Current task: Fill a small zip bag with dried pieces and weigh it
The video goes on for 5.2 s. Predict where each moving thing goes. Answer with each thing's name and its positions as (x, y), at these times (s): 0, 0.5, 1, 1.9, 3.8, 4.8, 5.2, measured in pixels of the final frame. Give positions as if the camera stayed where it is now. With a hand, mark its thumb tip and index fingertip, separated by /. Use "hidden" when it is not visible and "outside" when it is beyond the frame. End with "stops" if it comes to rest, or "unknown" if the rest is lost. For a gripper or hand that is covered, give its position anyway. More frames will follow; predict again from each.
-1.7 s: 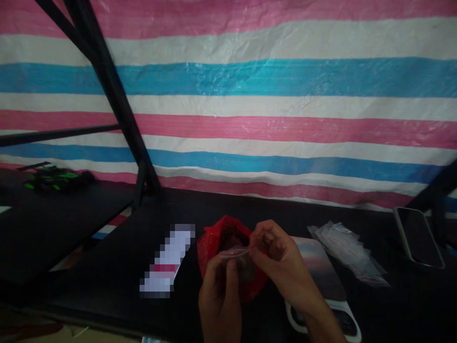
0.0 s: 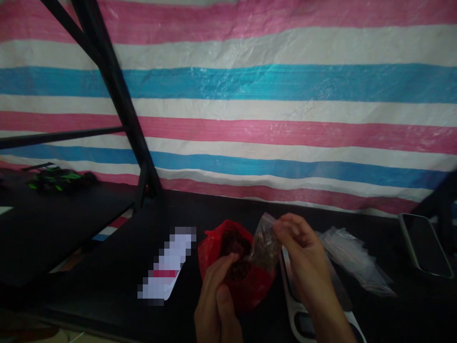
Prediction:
small clear zip bag: (265, 244) (279, 230) stops
small clear zip bag: hidden hidden (337, 246) (282, 309) (234, 312) (225, 283) (227, 276)
tiny clear plastic scoop cup: (234, 247) (234, 247) (234, 247) (234, 247) (245, 262) (239, 247) (233, 256)
left hand: (220, 281)/(234, 258) (216, 294)/(232, 276) (233, 304)/(246, 289) (291, 307)/(269, 264) (239, 296)/(235, 280) (239, 274)/(215, 258) (240, 269)/(220, 250)
right hand: (274, 224)/(279, 220) (311, 224)/(307, 220) (340, 246)/(334, 242) (286, 301)/(270, 286) (248, 267)/(238, 260) (244, 244)/(242, 242) (239, 261)/(233, 244)

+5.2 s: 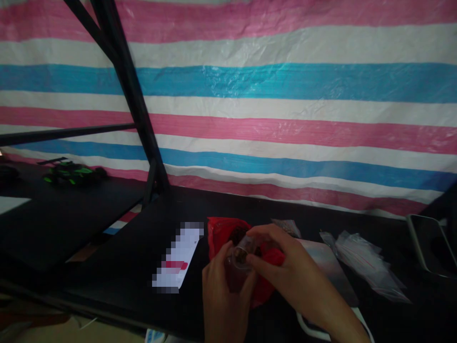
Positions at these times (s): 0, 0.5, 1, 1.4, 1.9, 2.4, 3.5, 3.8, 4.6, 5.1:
small clear zip bag: (236, 269) (235, 271) (219, 269) (218, 266) (236, 267) (233, 266) (222, 276) (221, 268) (231, 257) (239, 267)
tiny clear plastic scoop cup: (245, 249) (245, 235) (245, 245) (242, 248) (244, 242) (239, 243) (244, 249) (246, 249) hidden hidden
left hand: (249, 263)/(229, 244) (245, 265)/(222, 247) (228, 256)/(214, 246) (228, 253)/(215, 244) (245, 260)/(227, 243) (243, 258)/(226, 240) (231, 260)/(216, 242) (229, 259)/(213, 242) (218, 258)/(222, 243) (229, 260)/(238, 252)
right hand: (250, 254)/(244, 238) (251, 243)/(245, 228) (247, 252)/(239, 239) (239, 252)/(234, 248) (248, 237)/(247, 227) (245, 254)/(236, 234) (244, 252)/(238, 239) (246, 254)/(238, 243) (242, 247)/(237, 253) (251, 251)/(250, 262)

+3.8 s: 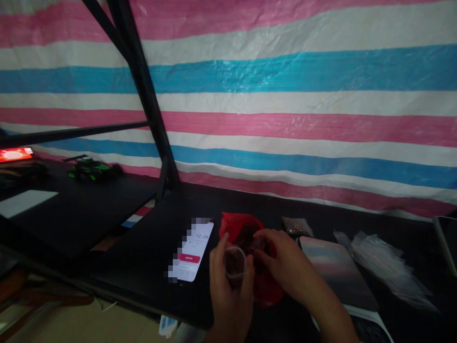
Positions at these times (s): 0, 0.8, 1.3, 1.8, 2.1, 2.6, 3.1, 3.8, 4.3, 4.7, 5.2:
small clear zip bag: (234, 264) (244, 254) (253, 264) (257, 261) (253, 262) (217, 262) (221, 259) (217, 257) (235, 260) (237, 255) (235, 253)
tiny clear plastic scoop cup: (257, 247) hidden hidden hidden hidden (255, 245) (252, 244) (248, 251) (254, 235) (251, 235) (255, 241)
left hand: (242, 256)/(226, 238) (231, 254)/(234, 240) (242, 257)/(251, 249) (248, 250)/(254, 250) (244, 253)/(251, 246) (234, 252)/(221, 243) (235, 249)/(228, 249) (232, 246)/(222, 244) (245, 253)/(234, 244) (242, 252)/(233, 234) (235, 247)/(226, 230)
right hand: (258, 252)/(249, 240) (256, 245)/(251, 251) (265, 248)/(265, 260) (263, 247)/(265, 258) (258, 250)/(257, 257) (256, 243)/(250, 240) (253, 246)/(250, 241) (244, 250)/(242, 253) (257, 231)/(256, 233) (256, 231)/(253, 231) (259, 239)/(256, 237)

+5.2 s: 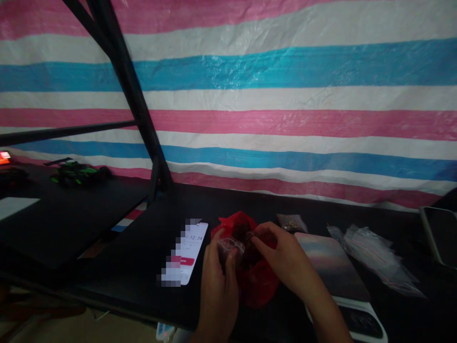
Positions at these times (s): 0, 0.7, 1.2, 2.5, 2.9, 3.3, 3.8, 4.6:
small clear zip bag: (230, 252) (243, 254) (221, 257) (231, 258) (232, 260) (227, 256) (223, 276) (249, 248)
tiny clear plastic scoop cup: (250, 239) (250, 240) (251, 240) (248, 236) (240, 240) (243, 229) hidden hidden
left hand: (229, 246)/(220, 229) (234, 257)/(238, 230) (228, 253)/(218, 234) (238, 247)/(231, 236) (239, 250)/(235, 243) (236, 245)/(230, 243) (231, 260)/(217, 246) (239, 246)/(239, 239)
right hand: (253, 237)/(251, 235) (253, 247)/(251, 242) (250, 240)/(245, 236) (252, 232)/(250, 234) (246, 250)/(242, 241) (248, 237)/(244, 231) (239, 277)/(237, 266) (258, 224)/(254, 234)

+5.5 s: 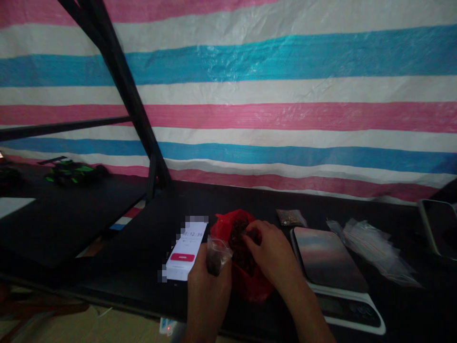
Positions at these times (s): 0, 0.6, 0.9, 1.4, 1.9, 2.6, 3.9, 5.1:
small clear zip bag: (218, 255) (213, 248) (225, 254) (230, 255) (222, 253) (216, 254) (221, 260) (254, 257)
tiny clear plastic scoop cup: (248, 237) (248, 238) (246, 230) (233, 241) (248, 236) (243, 231) hidden hidden
left hand: (228, 251)/(224, 249) (229, 244)/(224, 244) (237, 242)/(227, 238) (240, 246)/(233, 236) (232, 245)/(223, 238) (227, 242)/(220, 240) (230, 260)/(207, 237) (240, 244)/(245, 246)
right hand: (248, 237)/(245, 234) (244, 235)/(242, 236) (251, 227)/(249, 226) (246, 249)/(235, 239) (248, 237)/(244, 234) (249, 227)/(246, 227) (237, 248)/(237, 248) (266, 241)/(260, 241)

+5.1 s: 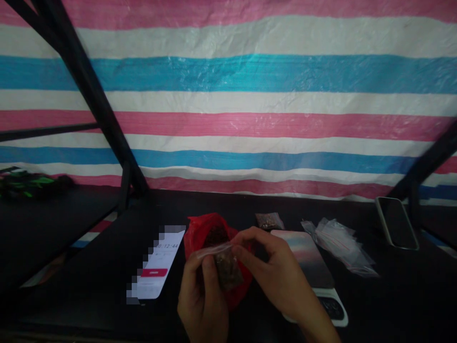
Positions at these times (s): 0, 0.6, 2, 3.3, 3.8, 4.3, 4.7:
small clear zip bag: (225, 266) (224, 263) (230, 267) (294, 255) (294, 255) (296, 256) (259, 255)
left hand: (207, 255)/(215, 255) (204, 252)/(216, 252) (217, 251)/(223, 253) unknown
right hand: (234, 249)/(228, 249) (233, 245)/(231, 249) (230, 246)/(229, 251) (319, 227)/(311, 227) (311, 232)/(304, 227) (303, 226)/(305, 225) (255, 223)/(263, 222)

